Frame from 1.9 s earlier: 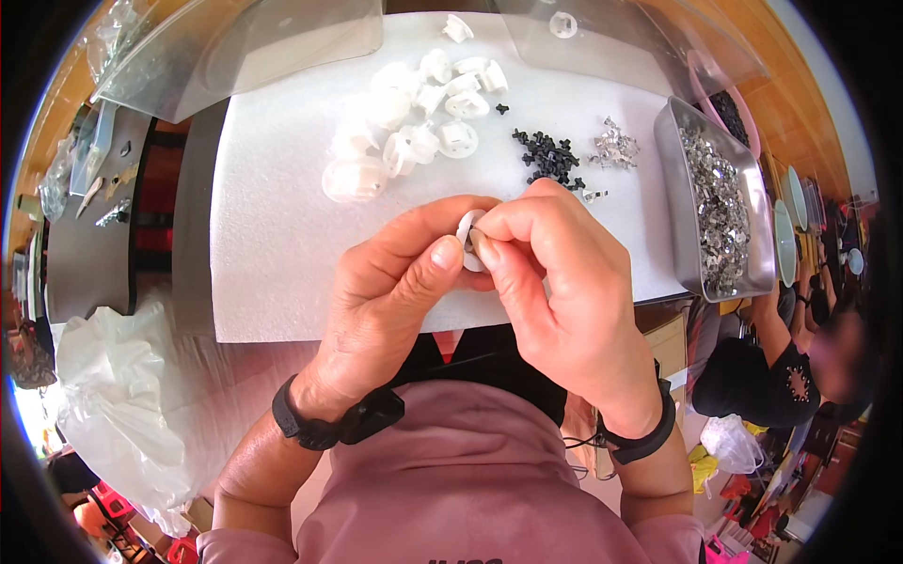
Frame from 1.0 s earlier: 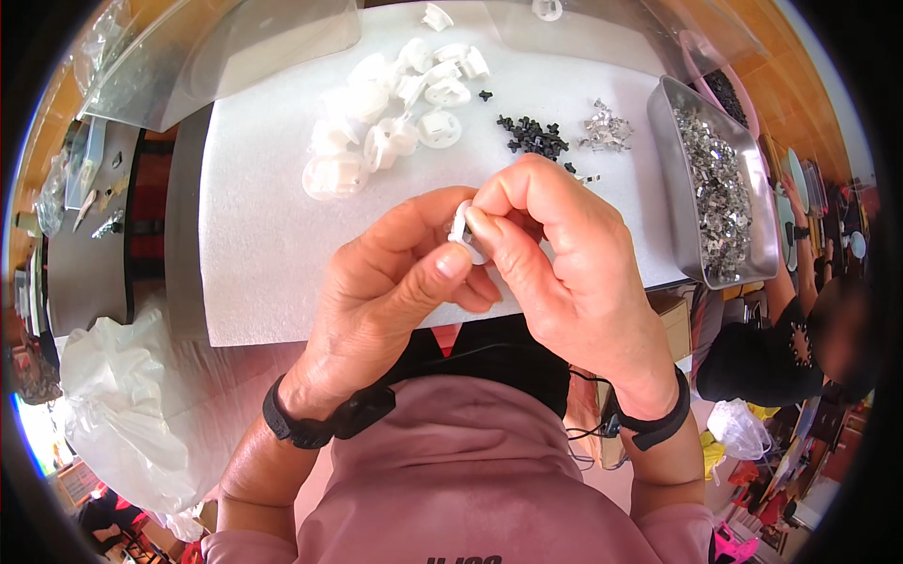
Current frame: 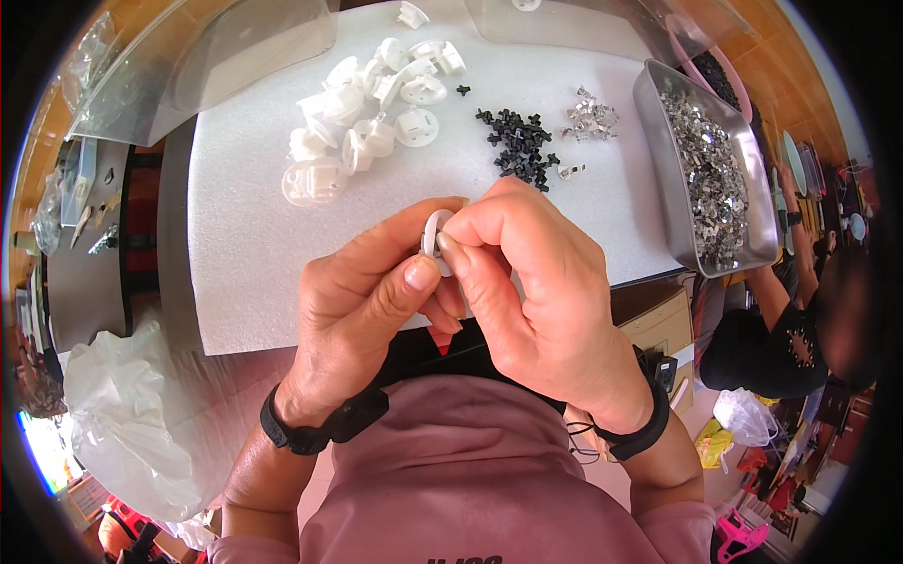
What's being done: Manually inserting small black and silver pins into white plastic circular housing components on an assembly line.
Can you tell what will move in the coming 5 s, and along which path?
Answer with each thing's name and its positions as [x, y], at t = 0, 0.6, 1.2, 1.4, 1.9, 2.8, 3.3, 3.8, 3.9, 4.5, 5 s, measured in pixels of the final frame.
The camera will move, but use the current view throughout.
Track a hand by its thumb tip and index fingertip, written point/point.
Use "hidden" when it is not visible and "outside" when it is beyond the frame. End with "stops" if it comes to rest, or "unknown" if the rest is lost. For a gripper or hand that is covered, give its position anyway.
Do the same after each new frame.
white round plastic housing with black pin: [439, 243] [435, 240] [430, 239] [431, 241] [421, 239] [419, 241] [412, 234] [415, 239] [411, 239] [409, 236] [427, 242]
right hand: [461, 248]/[473, 247] [450, 235]/[462, 240] [449, 224]/[454, 231] [452, 225]/[456, 233] [449, 242]/[458, 237] [415, 211]/[451, 243] [420, 239]/[435, 222] [431, 273]/[428, 221] [434, 270]/[425, 224] [436, 275]/[406, 238] [450, 236]/[472, 248]

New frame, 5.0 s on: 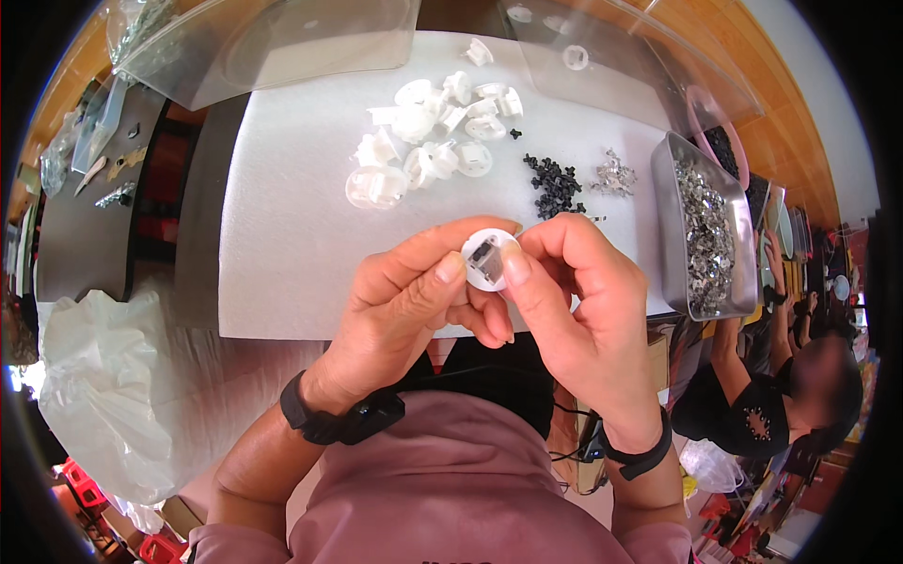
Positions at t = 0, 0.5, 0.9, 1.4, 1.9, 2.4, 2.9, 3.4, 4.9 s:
white round plastic housing with black pin: [490, 259] [494, 270] [493, 263] [494, 263] [498, 254] [493, 256] [510, 253] [503, 258] [486, 237]
left hand: [453, 251]/[504, 229] [475, 270]/[514, 258] [471, 265]/[516, 244] [480, 255]/[514, 244] [478, 242]/[510, 223] [479, 248]/[505, 232] [491, 261]/[507, 224] [491, 267]/[503, 234] [458, 225]/[496, 218]
right hand: [515, 257]/[527, 270] [513, 259]/[532, 277] [508, 255]/[527, 269] [509, 259]/[527, 272] [513, 243]/[531, 257] [509, 248]/[529, 263] [527, 242]/[532, 254] [520, 270]/[533, 261] [514, 278]/[489, 216]

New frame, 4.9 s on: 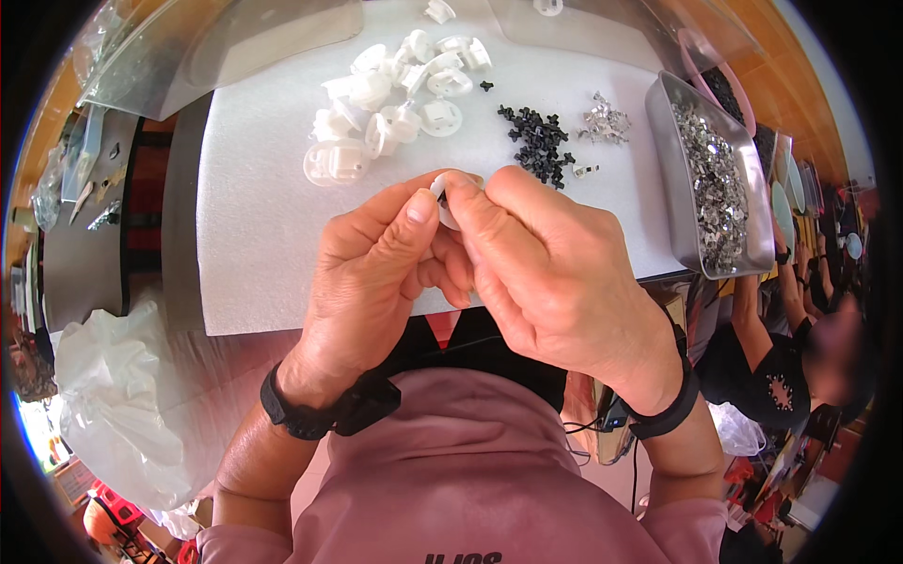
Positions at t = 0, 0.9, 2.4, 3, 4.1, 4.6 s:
white round plastic housing with black pin: [451, 200] [456, 206] [473, 215] [509, 116] [594, 29] [594, 29]
left hand: [414, 190]/[467, 179] [406, 197]/[458, 179] [506, 210]/[518, 184] [635, 48]/[608, 60] outside [440, 212]/[457, 227]
right hand: [493, 243]/[448, 176] [494, 216]/[485, 172] [546, 200]/[573, 188] [639, 67]/[653, 75] [606, 241]/[602, 196] [528, 249]/[525, 219]

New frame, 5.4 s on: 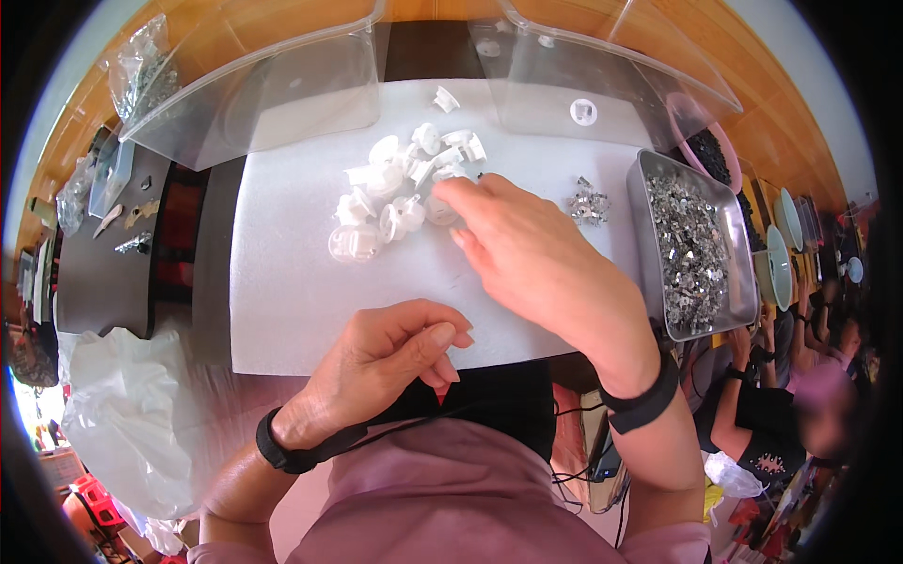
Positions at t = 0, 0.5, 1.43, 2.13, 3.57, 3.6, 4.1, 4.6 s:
white round plastic housing: [442, 209] [460, 227] [459, 287] [487, 314] [477, 303] [477, 303] [472, 300] [472, 309]
small silver metal clip: [564, 252] [564, 252] [564, 252] [564, 252] [578, 270] [579, 270] [581, 272] [481, 311]
left hand: [447, 327]/[464, 334] [435, 315]/[457, 313] [437, 293]/[466, 270] [468, 313]/[492, 293] [462, 307]/[484, 289] [461, 306]/[483, 288] [454, 298]/[479, 289] [440, 285]/[480, 293]
right hand: [470, 231]/[462, 203] [472, 235]/[489, 222] [481, 310]/[470, 267] [494, 318]/[508, 347] [588, 284]/[589, 267] [587, 284]/[589, 267] [582, 279]/[589, 271] [501, 321]/[492, 299]

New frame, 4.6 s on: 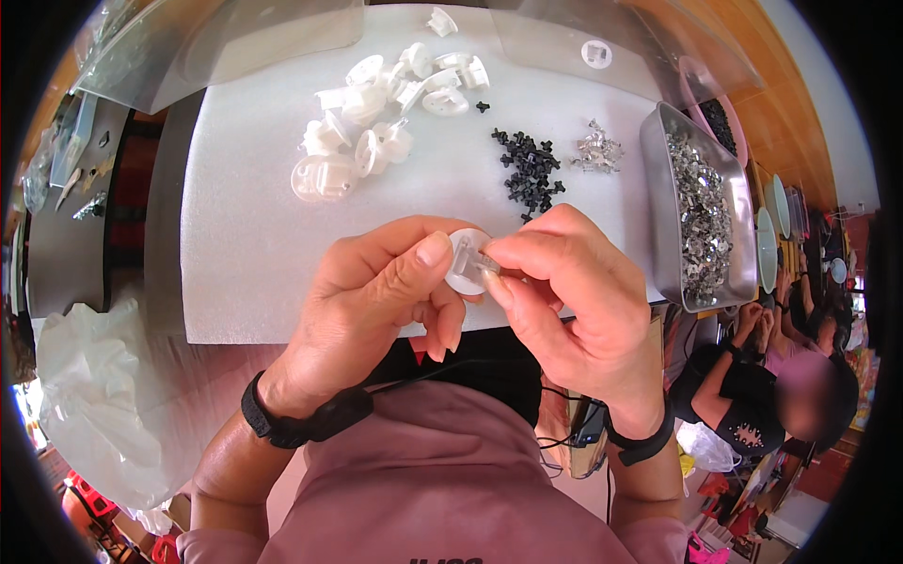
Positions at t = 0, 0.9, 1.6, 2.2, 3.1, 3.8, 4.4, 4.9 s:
white round plastic housing: [470, 261] [477, 263] [478, 268] [478, 268] [474, 270] [475, 274] [482, 281] [472, 264]
small silver metal clip: [484, 264] [473, 273] [481, 274] [482, 274] [476, 275] [470, 277] [469, 285] [463, 264]
left hand: [431, 229]/[477, 241] [449, 245]/[484, 246] [462, 269]/[489, 242] [465, 267]/[487, 242] [462, 273]/[483, 240] [441, 254]/[480, 245] [457, 276]/[496, 263] [442, 251]/[487, 242]
right hand: [506, 277]/[498, 249] [503, 305]/[494, 277] [490, 288]/[505, 283] [487, 283]/[495, 280] [480, 283]/[491, 285] [485, 278]/[500, 269] [489, 289]/[493, 260] [525, 118]/[518, 114]

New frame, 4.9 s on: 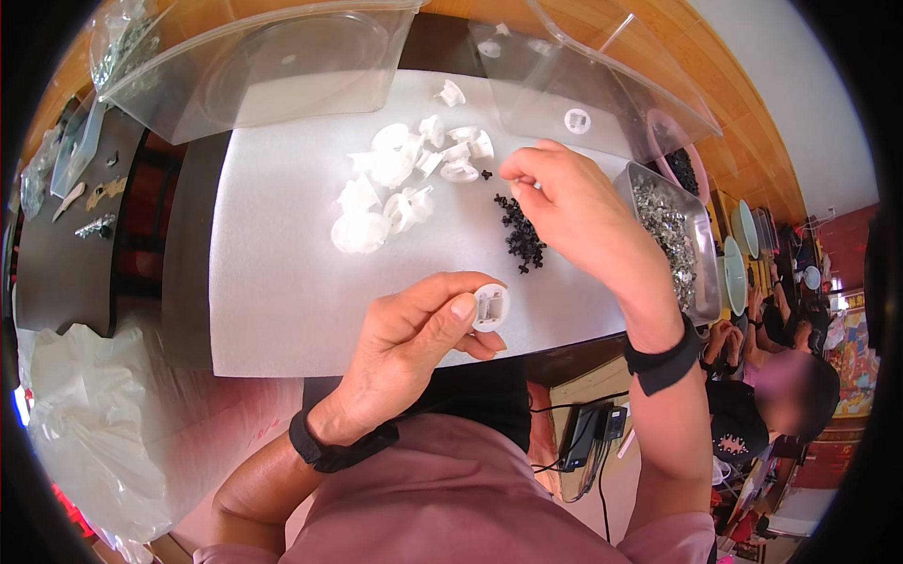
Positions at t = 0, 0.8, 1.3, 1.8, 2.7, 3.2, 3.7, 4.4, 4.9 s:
white round plastic housing: [488, 307] [486, 305] [476, 301] [476, 300] [484, 316] [486, 313] [489, 312] [495, 324] [492, 318]
small silver metal clip: [488, 307] [486, 306] [473, 302] [474, 301] [482, 316] [484, 313] [488, 313] [493, 325] [491, 317]
small black cross-shaped pin: [487, 175] hidden hidden [513, 283] [490, 298] [490, 295] [491, 296] [496, 306] [497, 298]
left hand: [467, 297]/[497, 289] [461, 292]/[492, 285] [447, 280]/[485, 281] [446, 267]/[485, 290] [474, 253]/[481, 321] [476, 249]/[468, 326] [476, 244]/[472, 322] [497, 266]/[479, 324] [487, 262]/[487, 312]
right hand: [523, 185]/[516, 180] [498, 177]/[503, 175] [497, 186]/[504, 180] [533, 275]/[514, 278] [507, 298]/[504, 299] [504, 296]/[504, 297] [504, 295]/[506, 293] [509, 304]/[520, 306] [509, 297]/[510, 296]

